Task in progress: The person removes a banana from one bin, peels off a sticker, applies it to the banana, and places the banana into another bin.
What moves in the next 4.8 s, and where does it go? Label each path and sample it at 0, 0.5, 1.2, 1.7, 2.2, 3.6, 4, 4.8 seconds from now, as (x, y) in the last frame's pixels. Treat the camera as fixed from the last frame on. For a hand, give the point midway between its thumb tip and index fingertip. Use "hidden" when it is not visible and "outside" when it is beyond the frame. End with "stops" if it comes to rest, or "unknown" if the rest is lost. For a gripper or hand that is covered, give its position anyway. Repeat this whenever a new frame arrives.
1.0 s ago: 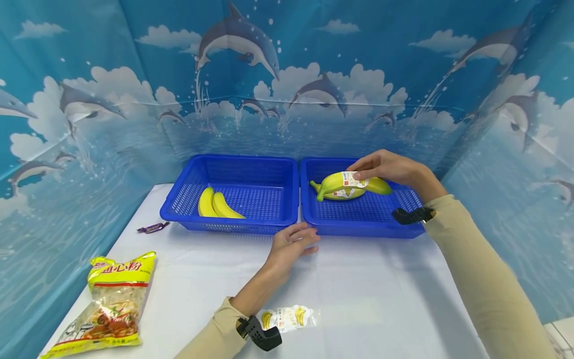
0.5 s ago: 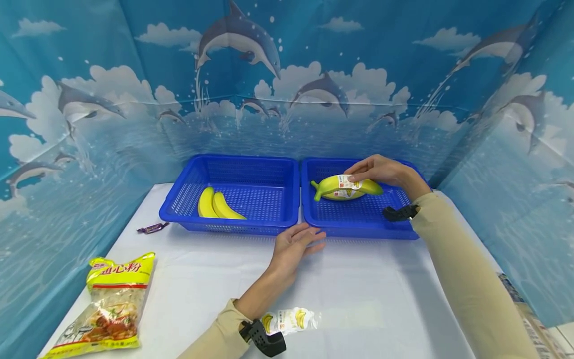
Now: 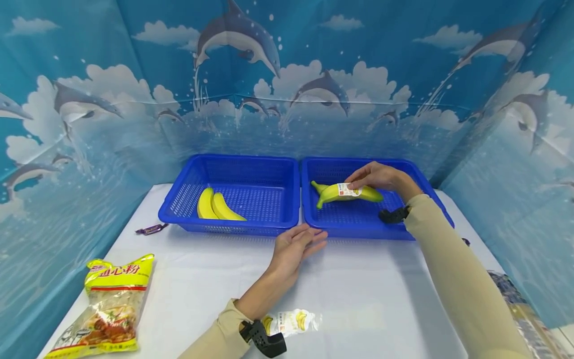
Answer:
yellow banana with label: (348, 191) (347, 201) (345, 207) (342, 210) stops
left hand: (320, 228) (320, 229) (320, 231) (319, 232) (317, 236) (210, 193) (186, 191) (166, 205)
right hand: (356, 185) (356, 194) (356, 199) (357, 197) (362, 189) (340, 185) (318, 188) (265, 197)

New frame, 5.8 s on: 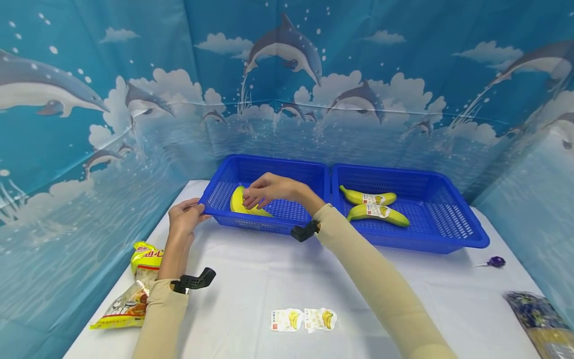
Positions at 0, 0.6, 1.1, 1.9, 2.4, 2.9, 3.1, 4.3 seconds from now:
yellow banana: (257, 210) (257, 210) (271, 189) (278, 191) (278, 191) (278, 191) (278, 191) (281, 179)
yellow banana: (236, 202) (237, 201) (254, 195) (260, 197) stops
right hand: (253, 198) (242, 205) (265, 199) (280, 168) (289, 183) (294, 189) (295, 192) (296, 178)

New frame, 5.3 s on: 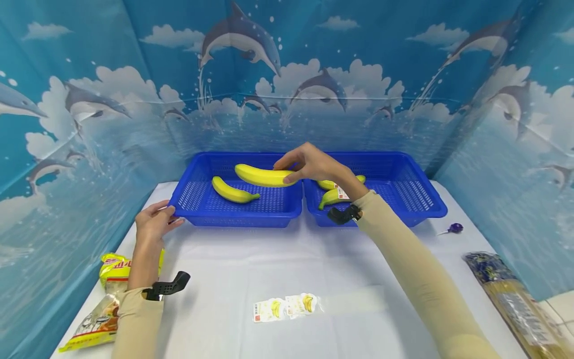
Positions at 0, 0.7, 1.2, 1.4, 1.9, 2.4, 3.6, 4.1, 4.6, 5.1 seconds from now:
yellow banana: (266, 177) (293, 209) (300, 223) (300, 227) (302, 244) (306, 256) (305, 264) stops
white banana sticker: (301, 304) (301, 304) (301, 304) (301, 304) (301, 304) (301, 304) (305, 308) (318, 308) (318, 282) (323, 282)
clear sticker backing strip: (320, 303) (320, 303) (320, 303) (320, 303) (320, 303) (320, 303) (322, 307) (329, 307) (326, 283) (328, 285)
left hand: (180, 205) (179, 199) (233, 204) (266, 232) (292, 297) (292, 307) (293, 311) (309, 311) (314, 288) (317, 285)
right hand: (288, 175) (317, 206) (325, 222) (326, 227) (328, 244) (330, 255) (329, 261) (325, 268) (323, 281) (321, 282)

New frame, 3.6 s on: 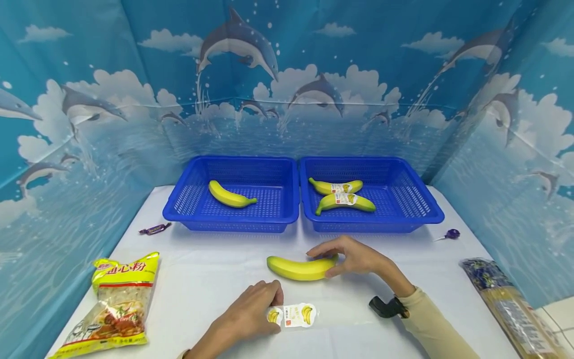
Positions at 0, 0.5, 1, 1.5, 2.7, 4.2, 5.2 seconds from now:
white banana sticker: (300, 315) (314, 316) (315, 289) (320, 289) (321, 288) (319, 283) (326, 276)
clear sticker backing strip: (318, 314) (326, 315) (323, 290) (325, 292) (325, 290) (322, 295) (303, 295)
left hand: (288, 317) (304, 318) (309, 294) (313, 291) (309, 287) (306, 294) (275, 296)
right hand: (325, 266) (321, 274) (319, 287) (317, 288) (324, 284) (325, 277) (328, 270)

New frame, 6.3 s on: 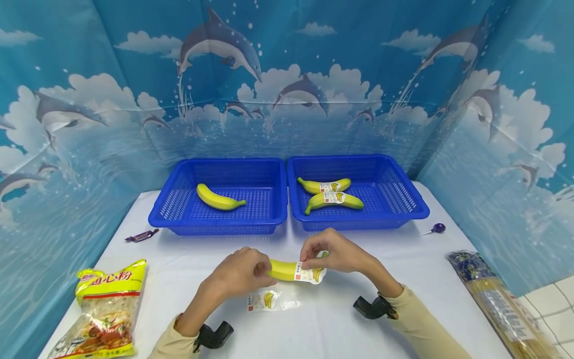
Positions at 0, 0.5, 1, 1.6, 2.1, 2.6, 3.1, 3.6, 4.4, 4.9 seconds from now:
white banana sticker: (309, 273) (301, 270) (298, 266) (296, 269) stops
left hand: (282, 280) (295, 262) (290, 262) (287, 265) (285, 267) (287, 265) (296, 269) (297, 270) (292, 271) (285, 273)
right hand: (311, 267) (301, 263) (301, 261) (307, 262) (306, 263) (306, 264) (300, 266) (301, 274) (306, 274) (307, 275)

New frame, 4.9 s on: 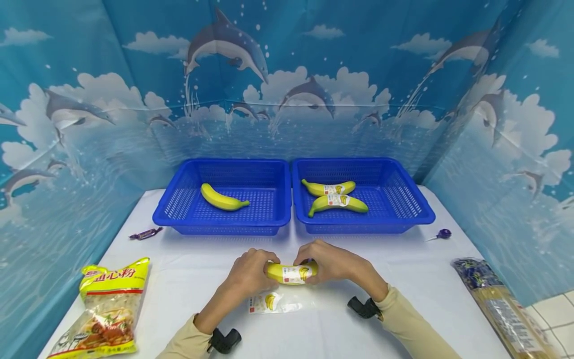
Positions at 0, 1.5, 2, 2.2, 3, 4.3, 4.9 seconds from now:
yellow banana: (292, 273) (294, 270) (298, 268) (302, 269) (318, 265) (327, 252) (329, 252)
white banana sticker: (298, 274) (303, 268) (309, 267) (311, 268) (328, 263) (332, 251) (334, 252)
left hand: (287, 275) (294, 272) (298, 268) (295, 257) (302, 234) (314, 237) (313, 233)
right hand: (309, 277) (305, 274) (311, 274) (314, 274) (329, 271) (343, 256) (352, 253)

